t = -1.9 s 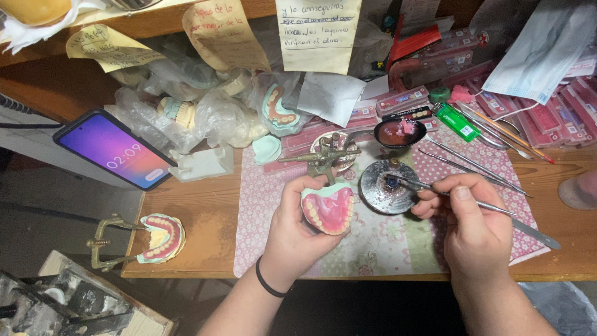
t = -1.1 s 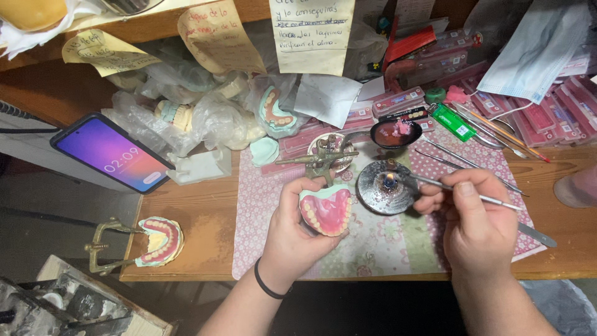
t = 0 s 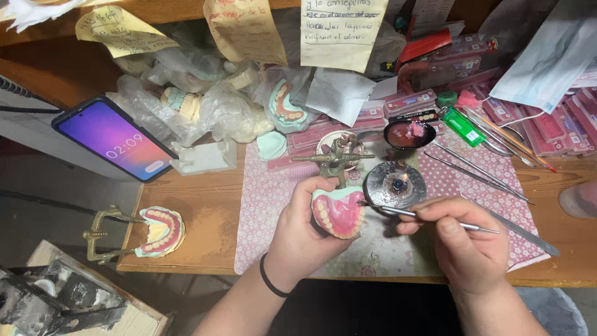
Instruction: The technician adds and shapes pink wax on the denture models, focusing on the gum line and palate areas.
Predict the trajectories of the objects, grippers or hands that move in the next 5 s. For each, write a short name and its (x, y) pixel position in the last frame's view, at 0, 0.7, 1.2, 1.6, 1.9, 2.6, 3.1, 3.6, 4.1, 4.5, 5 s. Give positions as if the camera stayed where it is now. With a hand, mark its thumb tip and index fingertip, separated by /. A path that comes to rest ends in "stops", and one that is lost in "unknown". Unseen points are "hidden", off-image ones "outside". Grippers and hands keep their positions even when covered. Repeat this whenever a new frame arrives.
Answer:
metal wax spatula: (428, 217) (424, 217) (421, 220) (418, 218) (438, 210) (477, 169) (417, 212) (416, 215) stops
right hand: (444, 223)/(424, 215) (435, 225)/(418, 217) (428, 225)/(414, 219) (426, 228)/(411, 217) (442, 211)/(428, 204) (485, 163)/(470, 160) (425, 221)/(413, 210) (425, 223)/(412, 213) stops

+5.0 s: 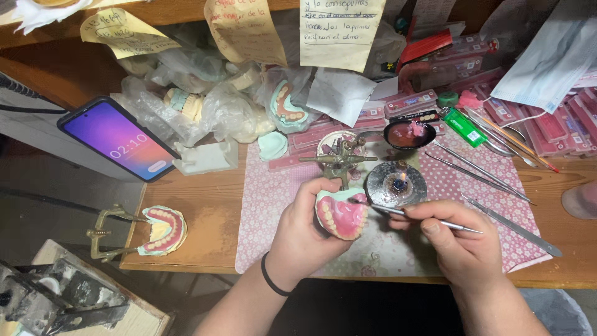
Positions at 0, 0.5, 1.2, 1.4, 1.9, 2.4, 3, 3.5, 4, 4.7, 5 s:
metal wax spatula: (416, 217) (420, 224) (422, 233) (422, 236) (455, 191) (474, 166) (424, 226) (413, 230) (415, 241) (415, 245) (411, 232)
right hand: (423, 223)/(411, 214) (428, 228)/(416, 222) (433, 239)/(416, 233) (434, 242)/(414, 235) (468, 193)/(456, 188) (480, 160)/(466, 157) (437, 233)/(420, 227) (424, 239)/(407, 230) (429, 249)/(409, 240) (429, 259)/(408, 247) (420, 246)/(406, 232)

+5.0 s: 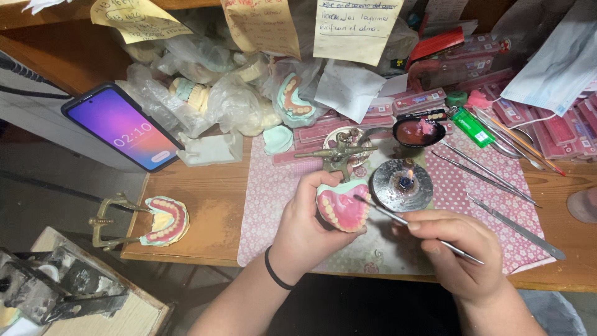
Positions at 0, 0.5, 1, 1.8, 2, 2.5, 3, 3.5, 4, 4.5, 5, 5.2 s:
upper pink wax denture model on brass articulator: (342, 201) (342, 200) (342, 199) (350, 199) (350, 200) (352, 203) (354, 206) (354, 207) (355, 207) (355, 206) (350, 201) (350, 201)
metal wax spatula: (419, 230) (429, 234) (435, 236) (470, 192) (472, 193) (493, 161) (467, 191) (426, 214) (435, 214) (439, 211) (472, 194) (473, 195)
left hand: (361, 231)/(334, 183) (360, 231)/(334, 182) (363, 230)/(334, 181) (369, 235)/(346, 181) (367, 234)/(345, 182) (368, 237)/(348, 184) (360, 238)/(351, 184) (363, 236)/(351, 184) (365, 235)/(351, 185) (365, 236)/(350, 183) (361, 233)/(344, 182) (362, 233)/(344, 183)
right hand: (428, 244)/(413, 230) (441, 244)/(423, 236) (450, 244)/(428, 241) (489, 182)/(469, 188) (490, 183)/(470, 188) (504, 152)/(488, 154) (493, 189)/(467, 186) (440, 219)/(425, 212) (447, 217)/(432, 214) (456, 215)/(437, 210) (479, 183)/(468, 189) (480, 184)/(470, 189)

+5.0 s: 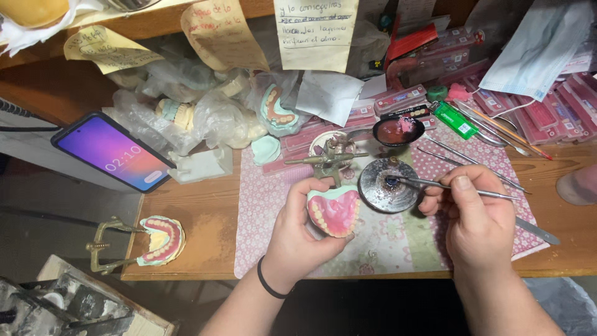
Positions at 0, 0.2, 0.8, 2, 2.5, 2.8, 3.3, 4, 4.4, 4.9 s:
upper pink wax denture model on brass articulator: (333, 205) (333, 205) (333, 205) (333, 205) (334, 206) (337, 209) (341, 215) stops
metal wax spatula: (452, 188) (453, 188) (455, 189) (455, 189) (455, 189) (450, 201) (409, 217) (412, 217) (412, 217) (416, 224)
left hand: (346, 236)/(326, 187) (348, 236)/(326, 188) (347, 236)/(327, 189) (347, 234)/(327, 188) (347, 236)/(327, 188) (350, 239)/(330, 192) (358, 245)/(334, 196) stops
right hand: (458, 176)/(448, 183) (459, 177)/(450, 183) (460, 178)/(449, 183) (461, 178)/(449, 182) (462, 179)/(450, 183) (455, 196)/(444, 196) (414, 223)/(401, 216) (414, 219)/(404, 216) (414, 220)/(404, 215) (417, 226)/(407, 223)

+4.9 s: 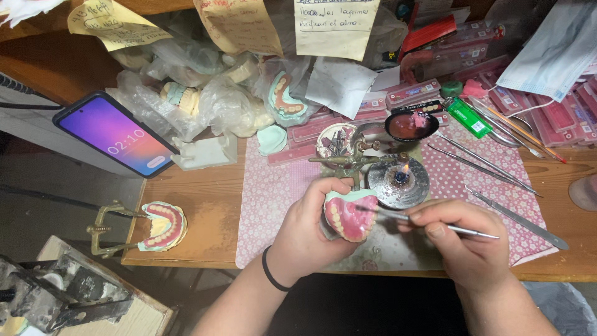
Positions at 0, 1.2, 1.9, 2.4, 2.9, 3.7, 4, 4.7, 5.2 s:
upper pink wax denture model on brass articulator: (351, 210) (349, 208) (344, 216) (333, 215) (333, 220) (332, 219) (328, 217) stops
metal wax spatula: (427, 222) (439, 227) (480, 188) (474, 187) (440, 223) (443, 225) (499, 147) (434, 208) (408, 208)
left hand: (363, 239)/(344, 190) (363, 237)/(341, 187) (371, 252)/(338, 187) (361, 245)/(328, 192) (358, 254)/(330, 196) (357, 250)/(329, 196) (353, 247)/(328, 191) (346, 253)/(322, 194) (347, 254)/(324, 196)
right hand: (428, 224)/(418, 221) (440, 228)/(428, 227) (485, 176)/(468, 182) (488, 178)/(469, 181) (454, 222)/(434, 219) (456, 223)/(439, 222) (506, 133)/(491, 137) (456, 203)/(433, 204) (427, 201)/(407, 203)

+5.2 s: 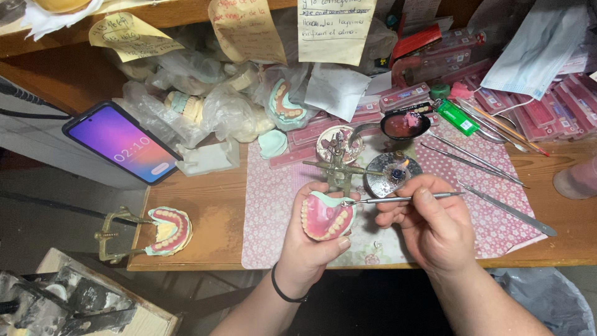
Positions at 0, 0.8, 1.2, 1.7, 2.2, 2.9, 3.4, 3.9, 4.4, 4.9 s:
upper pink wax denture model on brass articulator: (328, 211) (327, 210) (329, 212) (334, 214) (333, 214) (326, 211) (327, 211) (337, 217) stops
metal wax spatula: (403, 199) (403, 199) (401, 198) (413, 202) (415, 204) (399, 200) (397, 199) (401, 198) (418, 205) (418, 215)
left hand: (349, 243)/(325, 191) (348, 242)/(325, 191) (353, 244)/(326, 193) (356, 243)/(328, 194) (355, 241)/(327, 194) (350, 242)/(323, 191) (348, 247)/(327, 194) (356, 249)/(335, 199) (362, 247)/(339, 200) (363, 242)/(338, 201)
right hand: (420, 192)/(402, 194) (419, 190)/(404, 193) (421, 188)/(403, 192) (423, 197)/(408, 199) (425, 196)/(409, 201) (419, 191)/(403, 195) (415, 190)/(401, 193) (421, 185)/(400, 193) (429, 199)/(414, 204) (426, 214)/(414, 213)

